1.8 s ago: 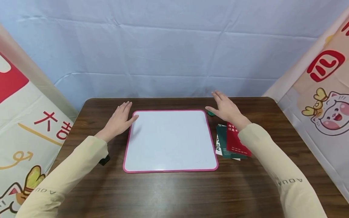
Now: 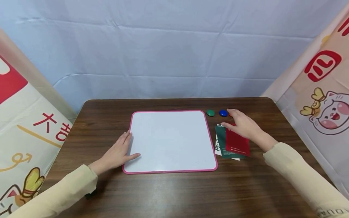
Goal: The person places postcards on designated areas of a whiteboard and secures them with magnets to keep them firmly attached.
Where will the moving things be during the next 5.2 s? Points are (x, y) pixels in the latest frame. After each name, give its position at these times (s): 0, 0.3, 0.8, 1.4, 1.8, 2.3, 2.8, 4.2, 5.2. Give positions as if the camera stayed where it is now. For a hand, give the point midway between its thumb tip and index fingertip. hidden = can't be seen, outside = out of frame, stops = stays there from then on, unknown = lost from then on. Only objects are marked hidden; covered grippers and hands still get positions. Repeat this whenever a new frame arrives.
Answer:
left hand: (140, 144) (140, 147) (140, 149) (141, 153) (141, 153) unknown
right hand: (229, 118) (233, 120) (238, 123) (244, 130) (245, 132) (248, 135) (247, 137) (246, 138) (249, 136)

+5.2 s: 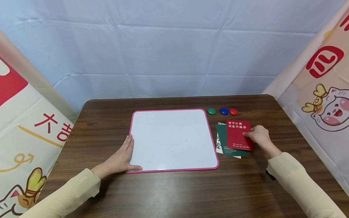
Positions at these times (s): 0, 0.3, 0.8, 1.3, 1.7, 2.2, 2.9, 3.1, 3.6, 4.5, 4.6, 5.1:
red postcard: (239, 135) (240, 134) (239, 131) (235, 127) (231, 127) (226, 125) (218, 124) (216, 124) (210, 123) (200, 123) (198, 124) (188, 125)
right hand: (250, 134) (253, 132) (252, 128) (248, 124) (244, 122) (239, 120) (231, 118) (229, 118) (223, 117) (213, 118) (211, 118) (201, 120)

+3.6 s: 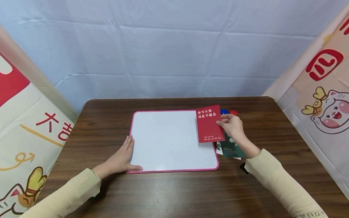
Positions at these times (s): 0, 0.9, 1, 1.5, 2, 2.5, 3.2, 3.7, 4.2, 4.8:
red postcard: (210, 124) (201, 124) (199, 125) (189, 126) (182, 126) (176, 126) (168, 129) (163, 131) (158, 133) (153, 135)
right hand: (223, 118) (213, 119) (211, 119) (202, 121) (194, 121) (189, 122) (180, 124) (175, 127) (170, 128) (165, 131)

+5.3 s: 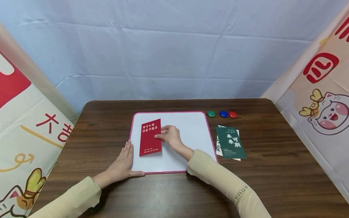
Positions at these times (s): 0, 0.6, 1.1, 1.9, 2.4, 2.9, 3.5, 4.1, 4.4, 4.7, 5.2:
red postcard: (151, 137) (149, 138) (147, 139) (145, 141) (145, 141) (145, 142) stops
right hand: (162, 133) (160, 134) (160, 135) (157, 139) (157, 138) (157, 138) (156, 137) (155, 138) (155, 138) (156, 139) (161, 134)

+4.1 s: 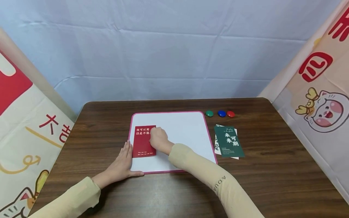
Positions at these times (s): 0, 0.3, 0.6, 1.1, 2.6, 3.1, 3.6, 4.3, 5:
right hand: (155, 137) (154, 137) (155, 138) (161, 133) (184, 123) (191, 120) (197, 117) (205, 115) (210, 114)

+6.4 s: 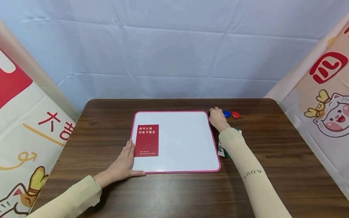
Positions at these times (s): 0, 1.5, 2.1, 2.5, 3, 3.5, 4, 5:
green round magnet: hidden (212, 113) (209, 111) (204, 110) (199, 110) (193, 111) (187, 112) (176, 114)
right hand: (214, 113) (216, 112) (213, 110) (209, 110) (204, 111) (197, 111) (191, 112) (180, 114)

